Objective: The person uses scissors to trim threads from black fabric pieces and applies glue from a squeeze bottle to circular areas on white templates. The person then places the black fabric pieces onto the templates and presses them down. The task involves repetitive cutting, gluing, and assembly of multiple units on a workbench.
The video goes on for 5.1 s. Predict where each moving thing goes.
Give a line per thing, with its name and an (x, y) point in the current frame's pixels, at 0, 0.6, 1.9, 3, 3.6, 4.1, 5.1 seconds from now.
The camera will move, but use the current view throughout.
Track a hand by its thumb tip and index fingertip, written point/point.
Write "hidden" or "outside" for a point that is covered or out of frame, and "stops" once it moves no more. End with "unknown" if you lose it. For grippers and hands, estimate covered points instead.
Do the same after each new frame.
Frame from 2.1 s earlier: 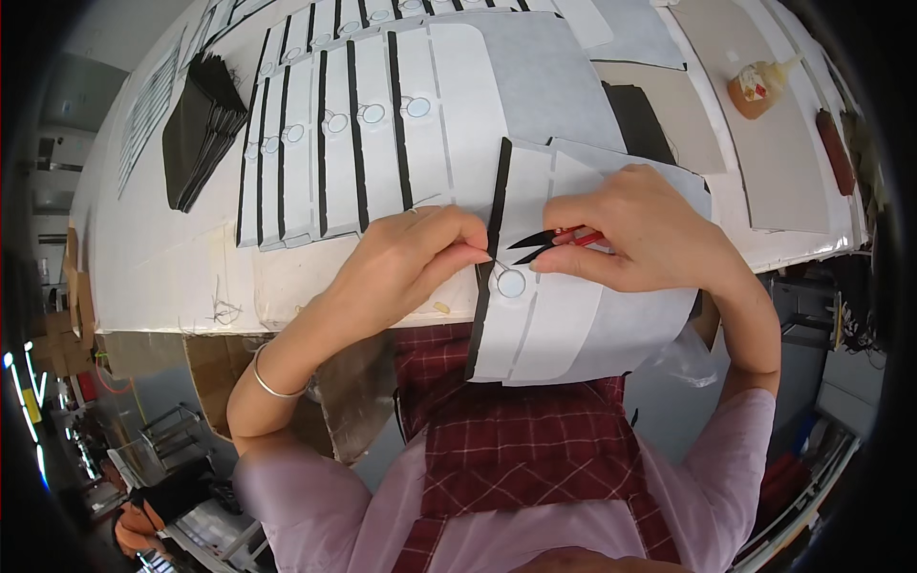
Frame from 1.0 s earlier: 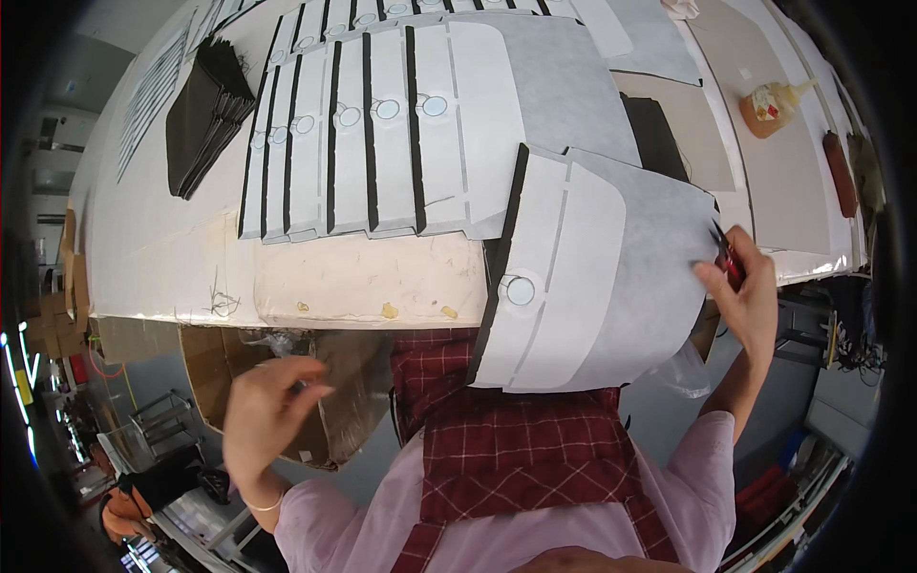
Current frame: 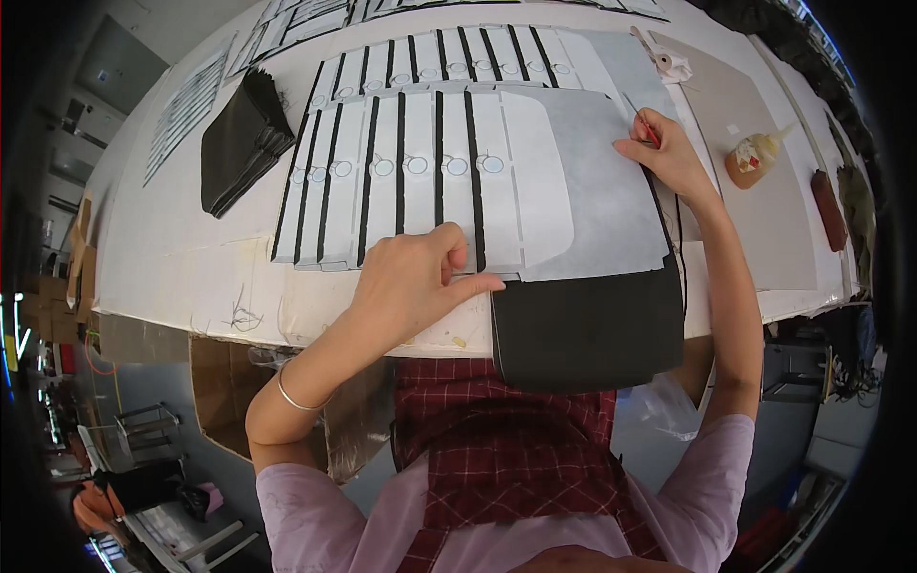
red-handled thread snips: (643, 125) (639, 127) (673, 354) (678, 294) (679, 293) (674, 280) (671, 294)
left hand: (490, 272)/(444, 271) (486, 339)/(465, 316) (651, 272)/(644, 262) (649, 268)/(639, 266) (630, 260)/(646, 260) (643, 288)/(640, 266) (650, 260)/(638, 267)
right hand: (618, 145)/(649, 145) (610, 149)/(646, 143) (644, 362)/(663, 354) (667, 301)/(688, 303) (667, 299)/(689, 301) (659, 284)/(686, 289) (663, 299)/(679, 302)

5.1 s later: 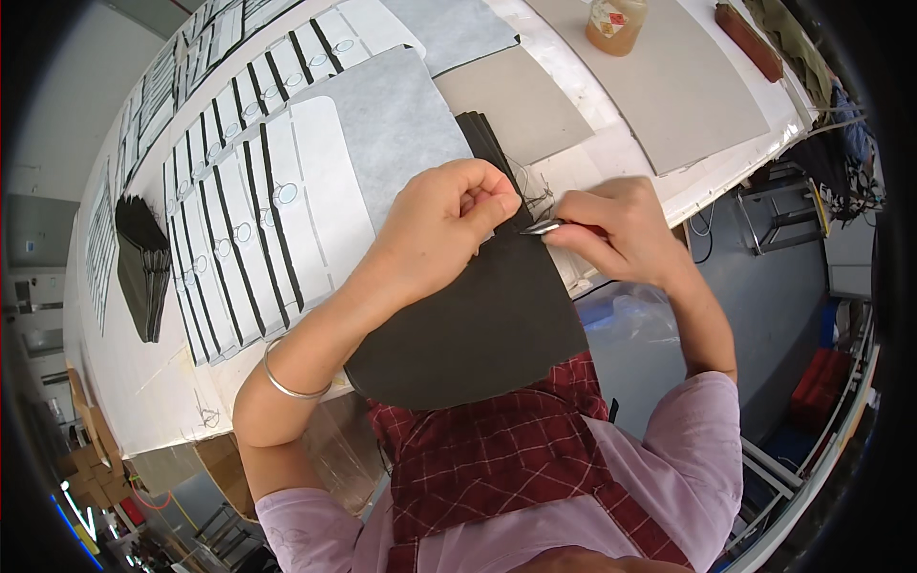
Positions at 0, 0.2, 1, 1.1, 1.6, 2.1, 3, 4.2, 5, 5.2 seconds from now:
red-handled thread snips: (559, 226) (605, 296) (577, 253) (579, 250) hidden hidden (448, 394) stops
black fabric panel with white and grey backing: (466, 308) (466, 308) (451, 338) (450, 335) (514, 307) (464, 312) (451, 290) stops
left hand: (510, 202)/(501, 215) (505, 175)/(496, 198) (515, 245)/(490, 284) (505, 230)/(491, 271) (164, 175)/(183, 83) (374, 383)/(366, 396) (369, 315)/(365, 313) (361, 331)/(356, 327) stops
right hand: (546, 240)/(579, 228) (562, 315)/(594, 295) (519, 282)/(578, 263) (518, 276)/(577, 261) (561, 237)/(602, 245) (586, 243)/(633, 256) (455, 362)/(468, 357) stops

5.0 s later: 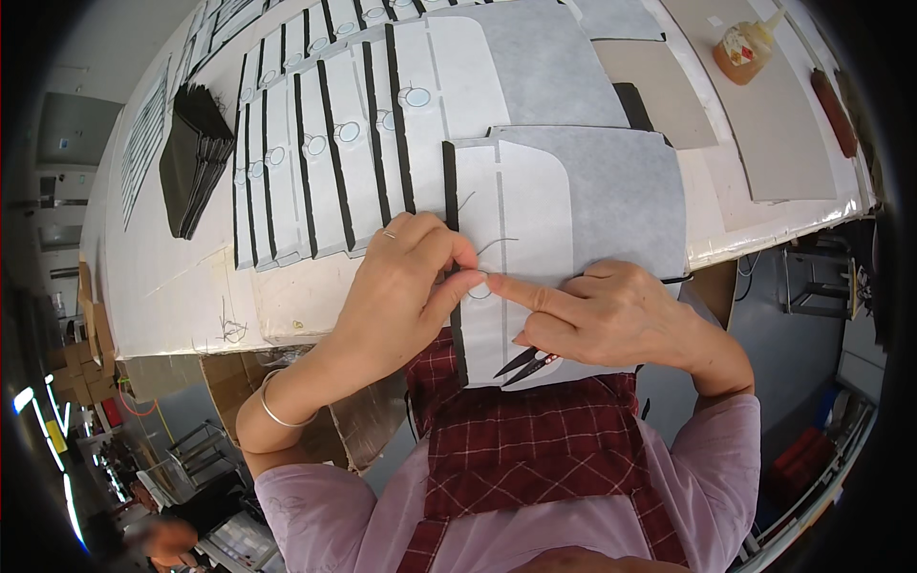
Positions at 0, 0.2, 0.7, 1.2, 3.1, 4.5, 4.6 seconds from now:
red-handled thread snips: (533, 361) (534, 362) (535, 364) (538, 363) (714, 310) outside outside
black fabric panel with white and grey backing: (569, 246) (569, 246) (569, 246) (569, 246) (580, 251) (600, 105) (597, 103)
left hand: (462, 266)/(458, 262) (463, 268)/(453, 259) (460, 260)/(453, 253) (398, 283)/(387, 268) (333, 336)/(312, 309) (463, 242)/(455, 168) (464, 241)/(454, 167)
right hand: (544, 324)/(563, 321) (547, 323)/(567, 323) (546, 324)/(569, 324) (546, 327)/(569, 325) (657, 321)/(705, 311) outside/(652, 17) outside/(646, 17)

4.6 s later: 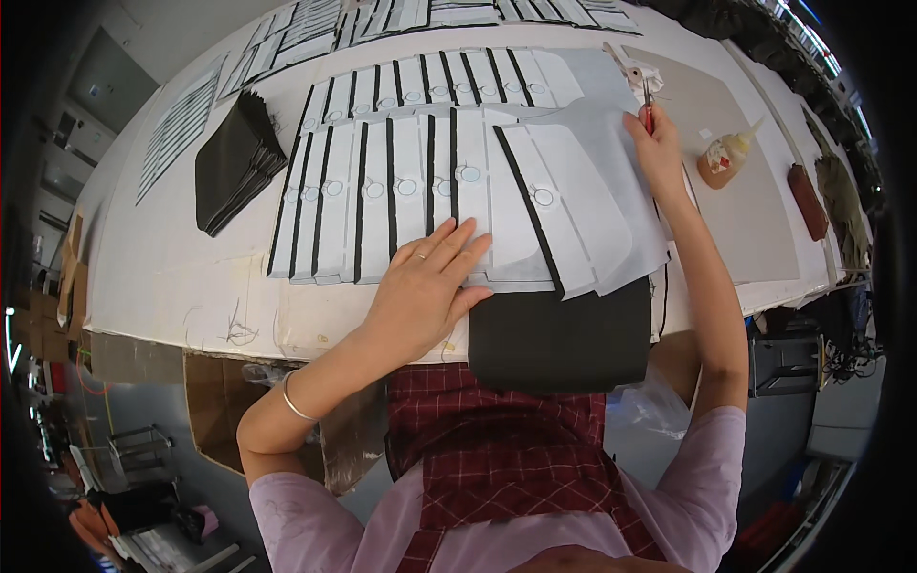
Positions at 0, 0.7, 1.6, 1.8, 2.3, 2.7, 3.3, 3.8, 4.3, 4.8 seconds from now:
red-handled thread snips: (648, 113) (640, 117) (666, 354) (655, 381) (672, 382) (688, 384) (714, 386) (645, 215) (566, 107) (535, 92)
black fabric panel with white and grey backing: (494, 202) (494, 202) (494, 202) (494, 202) (494, 202) (494, 202) (494, 202) (494, 202) (491, 178) (494, 177)
black fabric panel with white and grey backing: (598, 201) (582, 184) (602, 197) (602, 197) (602, 197) (602, 197) (602, 197) (602, 197) (586, 188) (587, 186)
stack of black fabric panels: (559, 334) (559, 334) (558, 331) (558, 333) (694, 347) (769, 442) (545, 345) (532, 326) stops
thin black cable: (663, 298) (663, 298) (663, 298) (663, 298) (663, 298) (663, 298) (663, 298) (663, 298) (636, 272) (630, 259)
left hand: (480, 296)/(484, 235) (526, 294)/(506, 221) (527, 282)/(531, 215) (526, 281)/(531, 214) (527, 283)/(526, 213) (542, 272)/(534, 200) (448, 236)/(463, 208) (436, 168)/(430, 165) (461, 157)/(446, 170) (466, 179)/(450, 188)
right hand: (626, 112)/(645, 132) (606, 119)/(628, 128) (631, 351)/(659, 336) (620, 371)/(645, 362) (784, 365)/(788, 362) (808, 453)/(811, 426) (695, 380)/(686, 387) (676, 295)/(682, 309) (544, 129)/(567, 112) (511, 124)/(537, 97)

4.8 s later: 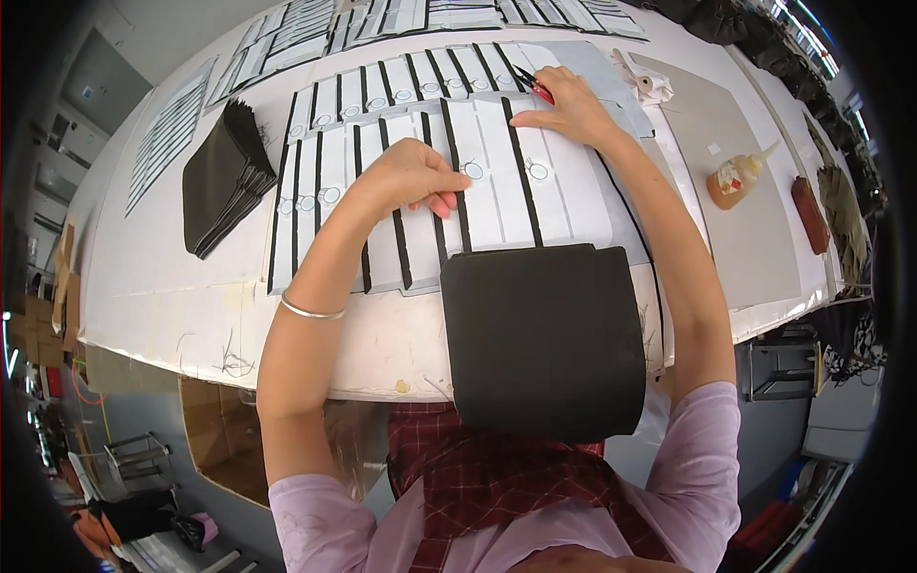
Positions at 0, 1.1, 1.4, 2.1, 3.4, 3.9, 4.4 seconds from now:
red-handled thread snips: (537, 87) (519, 63) (497, 86) (495, 222) (640, 285) (668, 270) (846, 317)
black fabric panel with white and grey backing: (599, 186) (572, 172) (578, 186) (577, 161) stops
thin black cable: (651, 265) (640, 253) (654, 307) (654, 307) (663, 300) (661, 289) (698, 394)
left hand: (469, 182)/(451, 193) (483, 209)/(464, 218) (469, 196)/(443, 210) (449, 180)/(401, 177) (484, 232)/(461, 234) (456, 206)/(428, 211) (410, 136)/(403, 126)
right hand: (513, 122)/(540, 92) (497, 79)/(515, 76) (488, 93)/(500, 84) (492, 222)/(497, 210) (652, 264)/(651, 260) (662, 258)/(658, 247) (817, 279)/(814, 301)

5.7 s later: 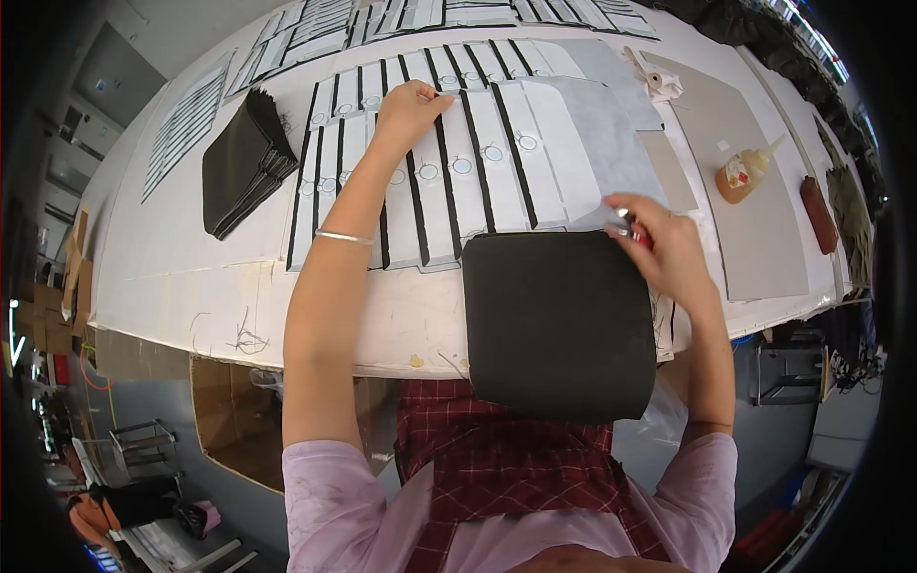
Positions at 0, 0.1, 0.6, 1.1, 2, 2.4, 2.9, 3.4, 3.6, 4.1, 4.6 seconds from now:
red-handled thread snips: (632, 226) (651, 185) (643, 233) (654, 257) (692, 296) (709, 316) (679, 323) (677, 345) (667, 353) (654, 347) (682, 365)
thin black cable: (673, 315) (681, 296) (685, 303) (679, 305) (722, 374) (661, 367) (661, 367) (661, 367) (661, 367) hidden hidden
left hand: (449, 102)/(432, 107) (455, 112)/(438, 117) (486, 181)/(468, 198) (492, 184)/(474, 196) (571, 366)/(589, 284) (630, 282)/(639, 243) (626, 296)/(629, 280) (634, 308)/(641, 298) (633, 334)/(645, 319) (637, 329)/(630, 324) (615, 313)/(605, 310)
right hand: (617, 233)/(618, 201) (639, 201)/(644, 173) (652, 244)/(626, 212) (654, 251)/(633, 228) (820, 375)/(808, 358) (711, 324)/(684, 315) (669, 328)/(677, 323) (666, 354)/(677, 345) (661, 358)/(671, 356) (646, 356)/(662, 351) (656, 381)/(663, 366)

